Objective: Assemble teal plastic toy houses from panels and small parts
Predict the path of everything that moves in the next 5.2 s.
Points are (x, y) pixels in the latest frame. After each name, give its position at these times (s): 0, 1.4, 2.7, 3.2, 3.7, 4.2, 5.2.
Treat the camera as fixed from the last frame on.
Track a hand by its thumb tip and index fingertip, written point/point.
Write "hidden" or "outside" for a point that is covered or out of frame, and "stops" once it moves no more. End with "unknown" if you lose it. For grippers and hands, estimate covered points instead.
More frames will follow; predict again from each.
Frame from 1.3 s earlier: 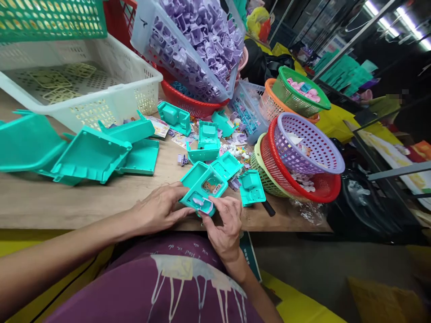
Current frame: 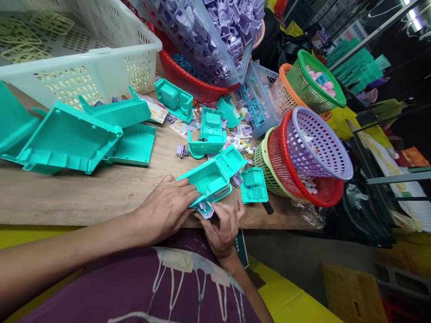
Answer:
teal toy house body: (205, 183) (204, 170) (200, 169) (204, 174) (201, 181) (201, 179) (201, 187)
small purple door piece: (205, 210) (200, 188) (207, 193) (201, 194) (187, 202) (189, 203) (192, 205)
left hand: (196, 205)/(197, 207) (193, 195)/(190, 199) (207, 190)/(198, 193) (202, 207)/(190, 194) (181, 201)/(179, 199) (185, 203)/(180, 204) (184, 204)/(182, 199)
right hand: (199, 212)/(211, 206) (199, 198)/(204, 188) (208, 202)/(214, 194) (203, 206)/(209, 195) (189, 207)/(194, 193) (191, 203)/(196, 194) (191, 208)/(197, 192)

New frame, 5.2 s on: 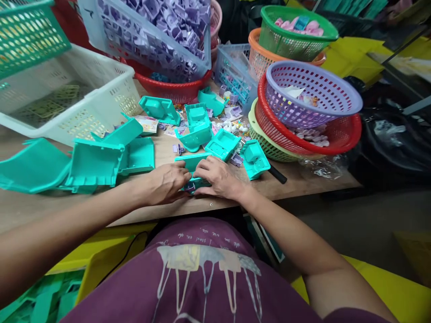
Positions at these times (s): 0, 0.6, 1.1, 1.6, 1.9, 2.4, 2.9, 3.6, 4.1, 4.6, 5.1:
teal toy house body: (194, 170) (193, 181) (187, 193) (197, 164) (190, 162) stops
small purple door piece: (189, 188) (183, 182) (176, 190) (185, 179) (178, 178) stops
teal panel with raised blocks: (197, 117) (197, 117) (197, 117) (197, 117) (197, 117) (206, 122) (207, 123) (196, 129) (187, 131) (178, 136) (178, 136)
teal wall panel with rounded end: (193, 138) (193, 138) (193, 138) (193, 138) (193, 138) (193, 138) (193, 138) (185, 156) (173, 162) stops
flat teal panel with recess: (222, 144) (222, 144) (222, 144) (222, 144) (217, 154) (218, 149) stops
left hand: (188, 191)/(185, 187) (186, 192)/(180, 182) (178, 205)/(171, 191) (188, 184)/(193, 180) (181, 124)/(182, 123) (187, 124)/(193, 127) (167, 128)/(168, 134) (192, 122)/(188, 126) (186, 112)/(183, 114) (207, 116)/(214, 118) (211, 106)/(209, 109)
right hand: (194, 192)/(196, 178) (190, 189)/(192, 174) (181, 202)/(194, 184) (194, 152)/(199, 144) (198, 135)/(204, 143) (201, 124)/(203, 130) (202, 129)/(205, 132) (187, 137)/(194, 146) (215, 130)/(225, 129) (203, 132)/(205, 139) (202, 127)/(205, 127)

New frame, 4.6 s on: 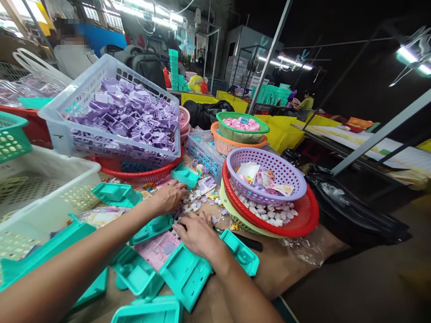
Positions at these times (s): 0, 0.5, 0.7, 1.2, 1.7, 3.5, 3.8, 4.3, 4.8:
teal tray-shaped panel: (240, 253) (240, 253) (240, 253) (240, 253) (240, 253) (240, 253) (240, 253) (221, 257) (192, 225)
small teal angled panel: (185, 176) (189, 182) (200, 200) (211, 208) stops
pink flat panel: (170, 187) (170, 187) (170, 187) (178, 186) (187, 192) stops
left hand: (180, 197)/(187, 197) (184, 186)/(182, 189) (196, 205)/(192, 207) (179, 196)/(180, 191) (166, 201)/(170, 199) unknown
right hand: (174, 225)/(178, 227) (174, 215)/(177, 211) (165, 229)/(167, 230) (183, 210)/(180, 207) (188, 208)/(186, 204) (177, 216)/(176, 215) (177, 214)/(177, 212) (223, 252)/(222, 234) (185, 217)/(186, 206)

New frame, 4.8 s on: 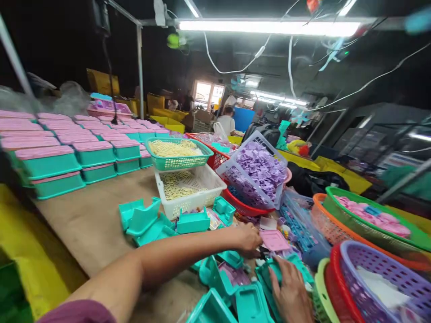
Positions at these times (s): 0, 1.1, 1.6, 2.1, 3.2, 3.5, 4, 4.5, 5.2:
teal toy house body: (212, 310) (212, 310) (212, 310) (212, 310) (216, 314) (220, 301) (227, 318) outside outside
handful of small blue parts: hidden hidden hidden (245, 197) (253, 248) stops
left hand: (259, 260)/(256, 248) (263, 169)/(261, 168) (263, 175)/(262, 172) (267, 175)/(264, 171) outside outside outside outside/(228, 304) outside/(231, 296)
right hand: (270, 266)/(271, 256) (237, 195)/(236, 197) (234, 200)/(235, 199) (240, 189)/(241, 197) outside/(299, 318) outside outside outside outside

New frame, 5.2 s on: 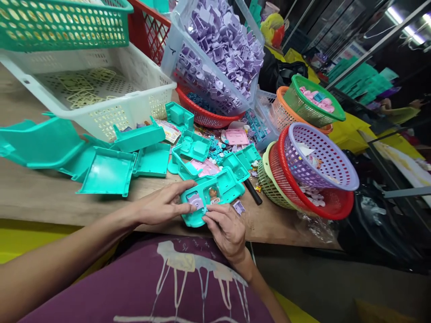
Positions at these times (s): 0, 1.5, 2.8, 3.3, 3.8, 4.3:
teal toy house body: (203, 199) (206, 203) (171, 188) hidden hidden hidden
small purple door piece: (195, 202) (200, 212) hidden hidden hidden hidden
tiny blue round piece: (205, 211) (202, 220) hidden hidden hidden hidden
left hand: (197, 206)/(197, 185) (199, 220)/(203, 208) (156, 155)/(172, 151) (124, 88)/(121, 87) (111, 55)/(114, 65) outside
right hand: (206, 218)/(203, 216) (211, 228)/(202, 225) unknown

